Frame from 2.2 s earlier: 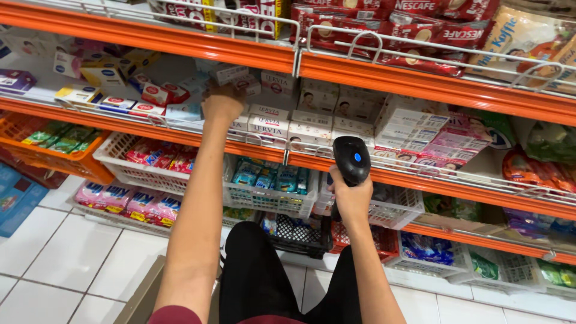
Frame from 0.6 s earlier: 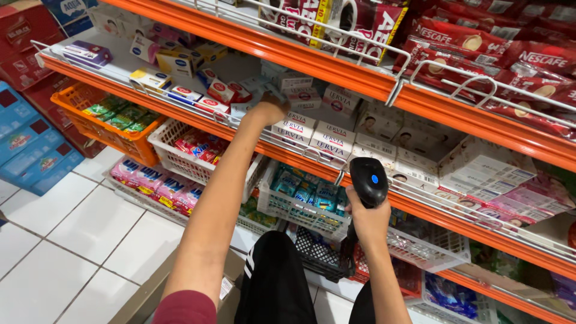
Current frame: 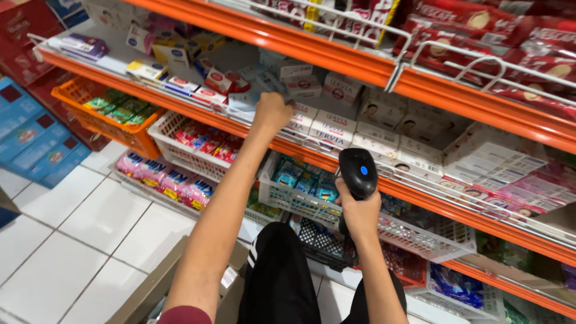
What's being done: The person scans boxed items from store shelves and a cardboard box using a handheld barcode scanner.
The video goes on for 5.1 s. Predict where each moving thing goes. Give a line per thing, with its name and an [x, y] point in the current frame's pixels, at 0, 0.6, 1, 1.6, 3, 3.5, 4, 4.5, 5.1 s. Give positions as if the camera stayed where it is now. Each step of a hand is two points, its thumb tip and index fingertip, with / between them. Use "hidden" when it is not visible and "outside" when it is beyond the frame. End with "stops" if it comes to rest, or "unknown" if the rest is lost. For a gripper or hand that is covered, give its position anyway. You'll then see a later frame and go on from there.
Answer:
black handheld barcode scanner: [358, 173] [227, 232] [224, 255] [213, 282] [187, 313] [244, 253] [349, 214] [396, 217] [252, 241]
white and pink Lervia soap box: hidden hidden hidden [214, 307] [181, 300] [208, 269] [305, 209] [358, 133] [382, 147]
left hand: [293, 102]/[282, 103] [178, 271]/[176, 266] [225, 321]/[224, 323] [224, 311]/[222, 307] [167, 312]/[188, 302] [202, 278]/[210, 252] [300, 228]/[298, 192] [345, 149]/[358, 114] [226, 224]/[225, 216]
right hand: [337, 181]/[343, 182] [221, 248]/[227, 244] [218, 269]/[225, 262] [220, 289]/[219, 282] [205, 314]/[198, 303] [237, 272]/[242, 257] [321, 224]/[332, 209] [365, 221]/[373, 214] [259, 255]/[255, 241]

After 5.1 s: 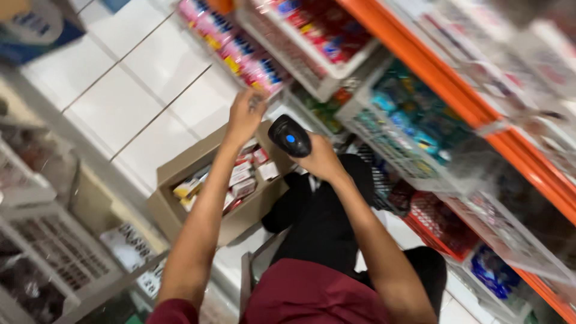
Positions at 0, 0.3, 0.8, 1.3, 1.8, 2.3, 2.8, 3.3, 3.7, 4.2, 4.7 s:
black handheld barcode scanner: [290, 136] [250, 161] [250, 181] [254, 179] [244, 177] [240, 155] [356, 206] [422, 209] [488, 208] [446, 185] [282, 149]
white and pink Lervia soap box: hidden hidden hidden hidden [224, 181] [220, 172] [307, 188] [389, 195] outside outside hidden
left hand: [264, 107]/[264, 98] [240, 181]/[235, 181] [253, 196]/[247, 189] [247, 191]/[243, 187] [229, 189]/[223, 181] [215, 167]/[218, 149] [276, 156]/[303, 144] [344, 164]/[366, 146] [446, 33]/outside [471, 15]/outside [252, 150]/[250, 143]
right hand: [293, 154]/[293, 137] [262, 168]/[257, 160] [264, 181]/[258, 178] [265, 181]/[259, 176] [255, 183]/[250, 175] [243, 176]/[244, 162] [350, 226]/[358, 203] [414, 234]/[432, 209] [464, 222]/[485, 205] [430, 202]/[445, 184] [292, 160]/[292, 151]

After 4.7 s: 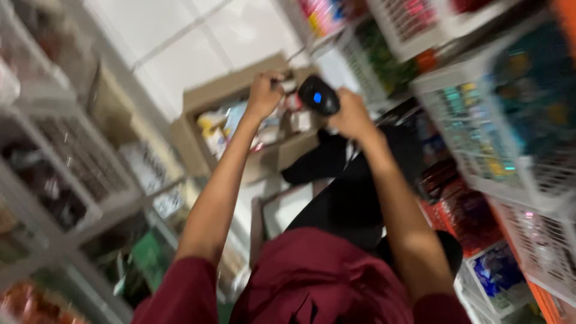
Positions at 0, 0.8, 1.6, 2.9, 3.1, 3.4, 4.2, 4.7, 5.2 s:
black handheld barcode scanner: [319, 95] [293, 128] [281, 131] [462, 270] [465, 264] [534, 280] outside outside [512, 164]
white and pink Lervia soap box: hidden hidden [279, 152] [435, 230] [443, 235] [480, 295] outside hidden hidden
left hand: [282, 85]/[283, 77] [278, 131]/[273, 124] [278, 152]/[282, 133] [386, 201]/[428, 192] [396, 206]/[431, 195] [463, 288]/[482, 222] outside outside unknown
right hand: [326, 111]/[330, 101] [303, 140]/[302, 127] [294, 142]/[293, 130] [422, 278]/[434, 271] [419, 265]/[427, 260] [496, 280]/[515, 246] [565, 263]/outside outside [471, 161]/[481, 153]

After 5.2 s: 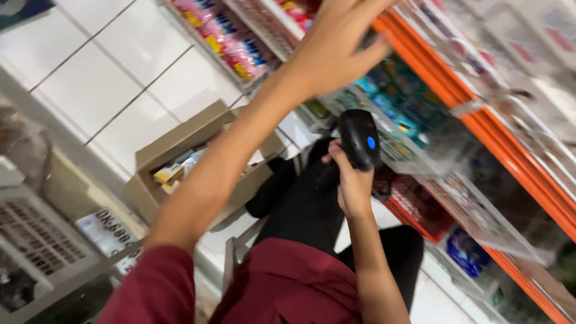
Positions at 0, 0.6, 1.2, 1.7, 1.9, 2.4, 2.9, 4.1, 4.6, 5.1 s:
black handheld barcode scanner: [359, 140] [234, 144] [244, 154] [242, 135] [243, 131] [299, 152] [327, 218] [391, 175] [373, 154] [268, 110]
white and pink Lervia soap box: hidden hidden hidden [213, 151] [216, 150] [237, 143] [296, 157] outside outside outside
right hand: [334, 146]/[339, 138] [239, 155]/[242, 146] [251, 166]/[249, 154] [239, 150]/[244, 147] [236, 138]/[237, 139] [279, 165]/[281, 158] [322, 235]/[333, 213] [374, 187]/[387, 167] [360, 168]/[374, 145] [279, 133]/[282, 116]

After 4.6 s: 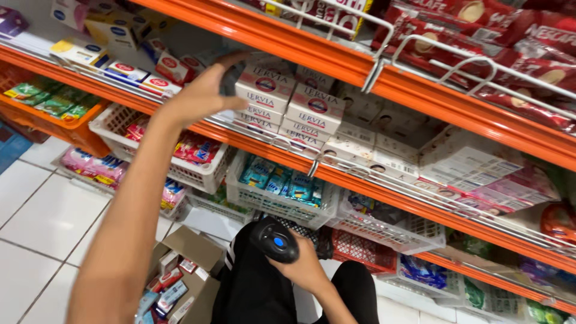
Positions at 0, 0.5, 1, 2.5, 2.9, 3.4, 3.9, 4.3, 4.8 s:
black handheld barcode scanner: [275, 240] [194, 235] [197, 257] [200, 252] [189, 257] [253, 290] [254, 319] [304, 275] [347, 228]
white and pink Lervia soap box: hidden hidden [187, 280] [176, 288] [149, 289] [174, 298] [224, 289] [259, 285] [305, 258]
left hand: [243, 105]/[243, 59] [170, 279]/[170, 276] [196, 303]/[197, 304] [191, 296]/[182, 292] [178, 297]/[164, 283] [161, 288]/[201, 256] [197, 277]/[236, 245] [265, 300]/[253, 238] [317, 284]/[273, 217]
right hand: [269, 256]/[273, 233] [209, 251]/[208, 235] [199, 268]/[205, 259] [199, 263]/[204, 257] [184, 274]/[185, 269] [245, 309]/[245, 291] outside [280, 294]/[279, 275] [326, 240]/[335, 211]

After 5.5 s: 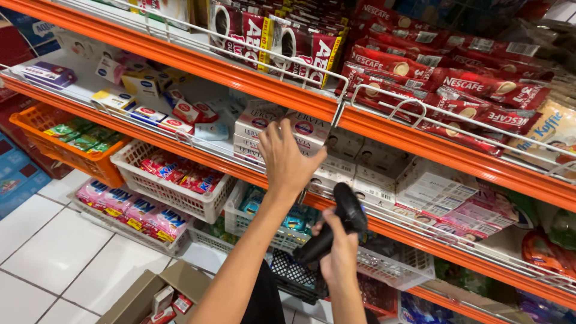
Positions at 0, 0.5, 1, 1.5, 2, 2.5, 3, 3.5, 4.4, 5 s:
black handheld barcode scanner: [347, 212] [262, 231] [188, 284] [194, 289] [197, 284] [196, 281] [236, 281] outside [377, 299] [418, 285]
white and pink Lervia soap box: [306, 130] [335, 159] stops
white soap box with a woman's face: [165, 301] [165, 301] [165, 301] [165, 301] [174, 304] [167, 313] [173, 290] [254, 303] [334, 295] [382, 203]
left hand: [323, 150]/[287, 122] [241, 172]/[219, 154] outside [184, 318]/[179, 309] [184, 318]/[181, 314] outside [170, 277]/[189, 267] [264, 290]/[272, 278] [326, 304]/[318, 254] [365, 223]/[376, 185]
right hand: [327, 213]/[332, 208] [247, 246]/[248, 242] [186, 303]/[187, 297] [190, 305]/[195, 300] [190, 300]/[196, 295] [189, 298]/[193, 295] [222, 306]/[220, 299] outside [343, 304]/[356, 289] [398, 283]/[400, 271]

